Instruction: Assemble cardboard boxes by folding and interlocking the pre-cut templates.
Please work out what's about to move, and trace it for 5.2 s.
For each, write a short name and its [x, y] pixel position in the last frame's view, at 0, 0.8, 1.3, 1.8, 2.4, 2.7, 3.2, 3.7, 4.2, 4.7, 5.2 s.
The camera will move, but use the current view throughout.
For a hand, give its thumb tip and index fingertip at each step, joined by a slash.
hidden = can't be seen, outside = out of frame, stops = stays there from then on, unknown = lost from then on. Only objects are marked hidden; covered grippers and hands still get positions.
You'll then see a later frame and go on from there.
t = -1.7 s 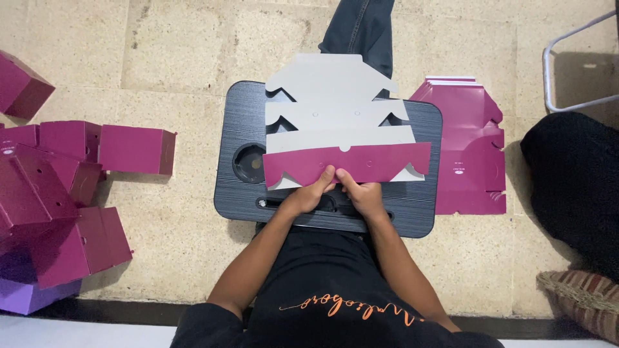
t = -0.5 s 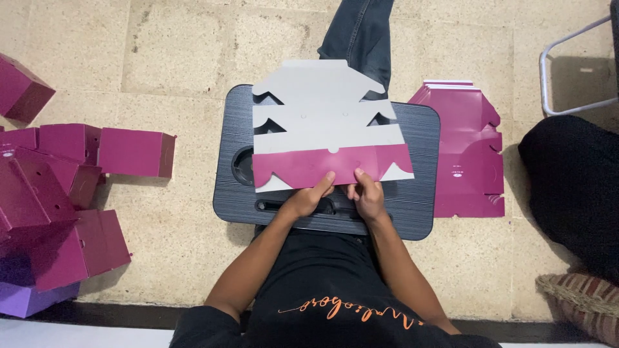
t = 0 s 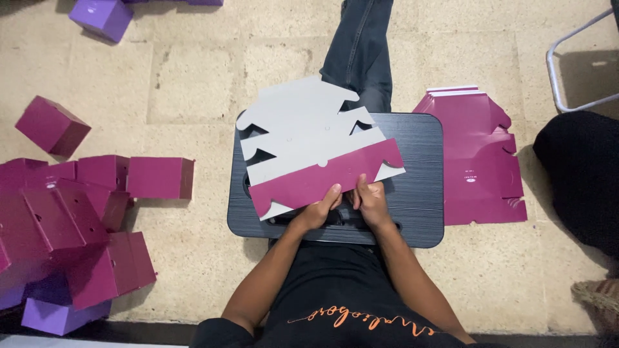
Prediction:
magenta and white cardboard box template: [317, 147] [313, 153] [316, 151] [328, 139] [321, 140] [324, 137] [320, 139] [320, 140] [328, 143] [316, 147] [287, 135]
left hand: [340, 183]/[331, 208] [344, 191]/[335, 211] [346, 190]/[334, 208] [322, 175]/[327, 188] [318, 174]/[323, 196] [315, 171]/[314, 194] [318, 170]/[316, 194] [325, 176]/[319, 199] [274, 206]/[281, 202] [315, 247]/[317, 173] [283, 185]/[300, 167]
right hand: [361, 173]/[353, 207] [354, 176]/[351, 184] [358, 170]/[355, 195] [353, 172]/[356, 204] [361, 168]/[350, 199] [346, 178]/[342, 195] [373, 168]/[343, 188] [369, 168]/[341, 183] [376, 160]/[360, 175] [359, 175]/[353, 188] [329, 187]/[329, 200]

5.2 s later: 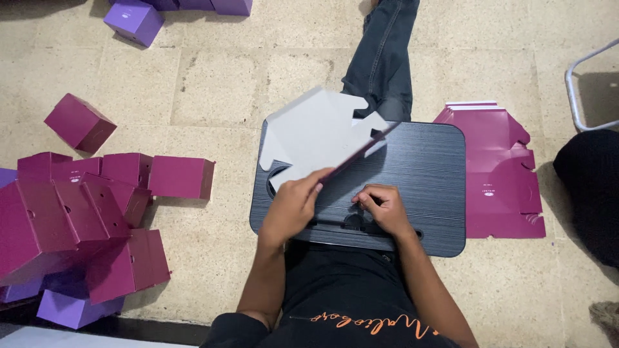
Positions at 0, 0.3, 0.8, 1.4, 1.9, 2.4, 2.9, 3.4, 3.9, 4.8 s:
magenta and white cardboard box template: [324, 138] [352, 162] [357, 168] [354, 169] [403, 139] [388, 159] [387, 160] [379, 165] [365, 160] [366, 166]
left hand: [318, 186]/[334, 170] [318, 181]/[333, 163] [332, 185]/[336, 165] [335, 190]/[327, 162] [359, 215]/[361, 212] [362, 205]/[360, 208] [352, 190]/[348, 215] [359, 188]/[350, 217] [353, 185]/[356, 181] [367, 190]/[352, 216]
right hand: [358, 191]/[356, 204] [360, 194]/[362, 208] [360, 195]/[361, 208] [356, 200]/[354, 202] [395, 175]/[390, 176] [369, 210]/[374, 209] [361, 196]/[361, 213] [368, 193]/[356, 214] [364, 187]/[366, 216] [414, 175]/[399, 202]

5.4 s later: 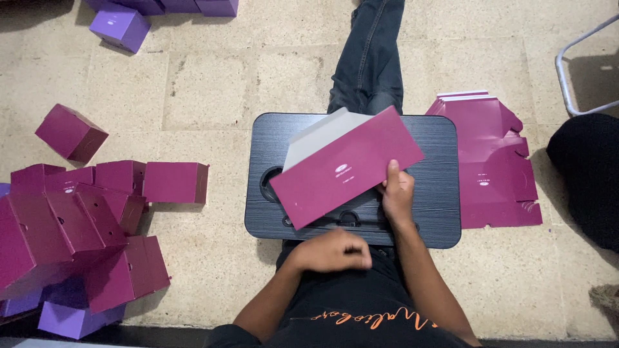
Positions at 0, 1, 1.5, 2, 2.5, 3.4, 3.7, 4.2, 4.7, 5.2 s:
magenta and white cardboard box template: [343, 162] [349, 161] [352, 165] [355, 158] [357, 152] [374, 144] [401, 157] [383, 177] [369, 175] [358, 177]
left hand: [374, 257]/[365, 266] [362, 211]/[369, 190] [333, 210]/[326, 173] [331, 194]/[326, 168] [363, 204]/[359, 173] [360, 166]/[363, 132] [362, 163]/[376, 174] [323, 172]/[346, 174] [350, 191]/[347, 161] [365, 206]/[374, 177]
right hand: [393, 160]/[386, 186] [369, 197]/[388, 168] [361, 199]/[379, 172] [358, 203]/[375, 175] [376, 187]/[384, 183] [419, 156]/[427, 148] [507, 164]/[484, 151] [504, 159]/[477, 141] [409, 178]/[409, 179] [393, 204]/[395, 148]

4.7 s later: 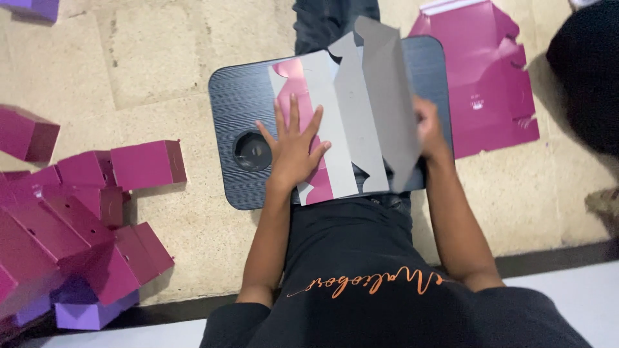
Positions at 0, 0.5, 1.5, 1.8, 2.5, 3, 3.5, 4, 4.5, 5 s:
magenta and white cardboard box template: [348, 121] [335, 127] [325, 127] [326, 127] [328, 134] stops
left hand: [330, 143]/[321, 109] [348, 157]/[354, 124] [352, 147]/[341, 115] [362, 156]/[342, 112] [367, 174]/[347, 120] stops
right hand: [393, 117]/[394, 117] [376, 152]/[372, 84] [349, 131]/[350, 102] [358, 151]/[353, 107] [367, 171]/[361, 120] [366, 170]/[363, 121] [365, 169]/[363, 124] [366, 156]/[361, 124] [366, 146]/[360, 124] [367, 137]/[358, 124]

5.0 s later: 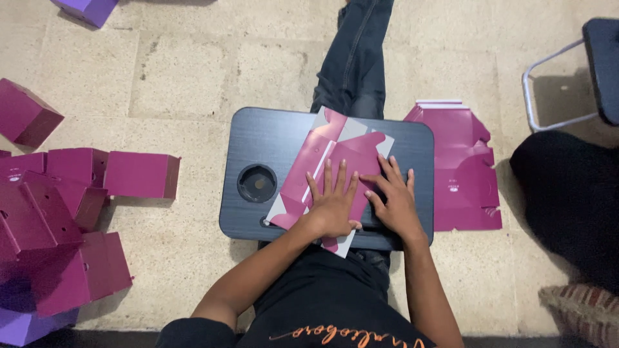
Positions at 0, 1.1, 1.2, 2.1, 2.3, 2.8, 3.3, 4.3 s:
right hand: [365, 191]/[359, 179] [363, 202]/[369, 175] [364, 198]/[372, 171] [356, 208]/[367, 178] [371, 179]/[381, 151] [369, 174]/[373, 150] [381, 160]/[381, 138] [369, 176]/[364, 154]

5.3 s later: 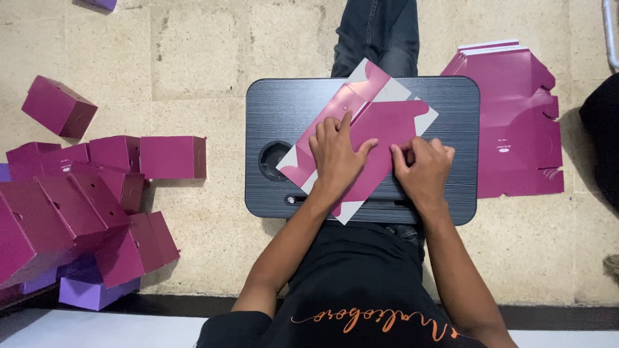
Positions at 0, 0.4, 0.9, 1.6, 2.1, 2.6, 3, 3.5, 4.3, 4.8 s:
magenta and white cardboard box template: [360, 140] [361, 141] [369, 69] [355, 109] [356, 108] [354, 108] [354, 107] [351, 107] [358, 111] [359, 137]
left hand: [378, 143]/[350, 113] [371, 147]/[368, 116] [357, 132]/[373, 132] [379, 184]/[372, 161] [381, 173]/[379, 145] [381, 171]/[374, 148] [384, 174]/[372, 146] [386, 176]/[373, 150] [377, 170]/[368, 159] [380, 175]/[387, 145]
right hand: [391, 147]/[405, 157] [397, 143]/[405, 154] [410, 143]/[414, 151] [388, 156]/[391, 154] [386, 161]/[390, 161] [387, 171]/[392, 173] [388, 163]/[396, 166] [387, 140]/[394, 142] [387, 137]/[394, 140] [382, 172]/[385, 173]

